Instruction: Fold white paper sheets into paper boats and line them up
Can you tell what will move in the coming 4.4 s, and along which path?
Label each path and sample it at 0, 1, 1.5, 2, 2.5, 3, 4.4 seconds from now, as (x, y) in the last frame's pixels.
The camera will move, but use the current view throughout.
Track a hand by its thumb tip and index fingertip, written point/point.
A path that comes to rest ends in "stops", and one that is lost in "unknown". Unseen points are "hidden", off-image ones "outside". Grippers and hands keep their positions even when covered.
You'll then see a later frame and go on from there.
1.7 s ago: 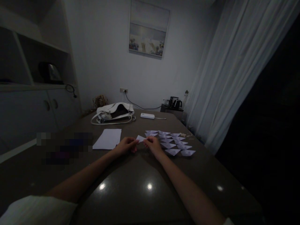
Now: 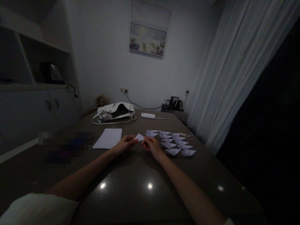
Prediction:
folded white paper boat: (139, 137) (145, 140) (144, 139) stops
left hand: (139, 139)/(134, 144) (141, 141)/(139, 150) (141, 141)/(138, 148) (143, 143)/(143, 140) (142, 143)/(144, 145) (142, 141)/(142, 148) (141, 142)/(143, 140)

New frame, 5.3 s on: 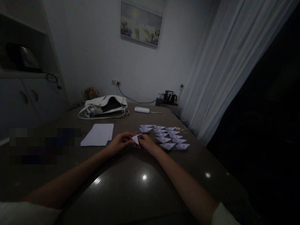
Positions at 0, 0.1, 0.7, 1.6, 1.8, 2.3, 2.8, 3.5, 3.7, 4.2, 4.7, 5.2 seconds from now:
folded white paper boat: (136, 139) (136, 139) (135, 138) (132, 135) (132, 136) (133, 136) (131, 137) (130, 136) (131, 138) (132, 136) (131, 138) (134, 135)
left hand: (135, 141)/(138, 136) (135, 141)/(138, 136) (135, 141)/(136, 140) (134, 136)/(132, 139) (134, 136)/(132, 139) (135, 136)/(133, 140) (135, 137)/(133, 140) (134, 138)/(133, 139) (134, 140)/(133, 141) (135, 138)/(133, 138) (134, 139)/(132, 140) (133, 134)/(133, 141)
right hand: (135, 139)/(133, 142) (135, 139)/(133, 142) (134, 138)/(132, 142) (135, 132)/(134, 139) (134, 133)/(133, 139) (134, 133)/(134, 140) (133, 135)/(133, 142) (133, 138)/(134, 142) (133, 140)/(136, 144) (134, 138)/(136, 142) (133, 140)/(133, 144) (134, 137)/(135, 143)

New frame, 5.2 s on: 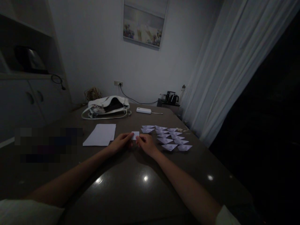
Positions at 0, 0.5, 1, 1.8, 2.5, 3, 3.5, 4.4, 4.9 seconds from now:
folded white paper boat: (135, 136) (134, 135) (130, 141) (130, 145) (131, 143) (133, 137) (134, 134) (136, 141) (136, 141)
left hand: (135, 134)/(134, 142) (135, 136)/(132, 145) (135, 136)/(129, 149) (136, 138)/(133, 150) (135, 135)/(132, 147) (135, 135)/(131, 147) (137, 137)/(133, 146) (136, 139)/(134, 139) (136, 140)/(135, 139)
right hand: (136, 137)/(137, 144) (133, 137)/(133, 144) (132, 141)/(134, 149) (131, 144)/(135, 151) (131, 140)/(134, 148) (135, 136)/(136, 144) (135, 134)/(136, 143) (136, 138)/(137, 138) (136, 139)/(137, 139)

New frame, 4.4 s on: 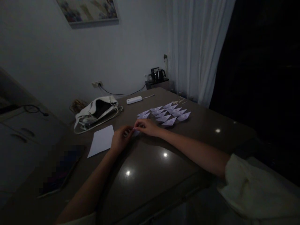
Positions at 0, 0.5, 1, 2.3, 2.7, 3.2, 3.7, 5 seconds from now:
left hand: (135, 130)/(133, 131) (135, 130)/(134, 129) (134, 129)/(134, 128) (129, 129)/(128, 129) (127, 127)/(125, 128) (127, 126)/(126, 126) (135, 134)/(134, 131) (134, 128)/(135, 130)
right hand: (135, 129)/(135, 128) (135, 130)/(136, 129) (135, 128)/(135, 129) (140, 126)/(139, 126) (140, 124)/(140, 124) (140, 123)/(142, 122) (139, 125)/(140, 124) (134, 127)/(136, 125)

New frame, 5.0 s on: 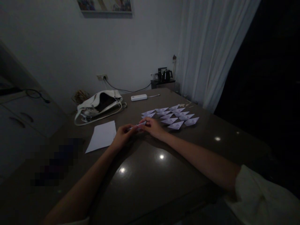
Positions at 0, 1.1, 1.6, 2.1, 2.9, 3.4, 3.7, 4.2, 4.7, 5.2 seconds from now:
left hand: (139, 127)/(138, 130) (139, 128)/(136, 129) (139, 128)/(136, 126) (138, 128)/(136, 125) (140, 131)/(136, 127) (141, 130)/(139, 126) (140, 130)/(138, 128) (142, 133)/(140, 130) (140, 130)/(139, 129) (140, 130)/(141, 126)

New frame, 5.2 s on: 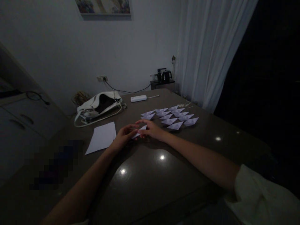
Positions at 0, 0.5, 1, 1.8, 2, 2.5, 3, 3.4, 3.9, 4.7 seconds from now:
right hand: (138, 133)/(136, 124) (138, 132)/(136, 123) (139, 128)/(138, 121) (141, 125)/(140, 121) (139, 126)/(140, 120) (138, 128)/(139, 122) (139, 128)/(138, 122) (140, 131)/(138, 122) (141, 126)/(142, 119) (139, 132)/(137, 125)

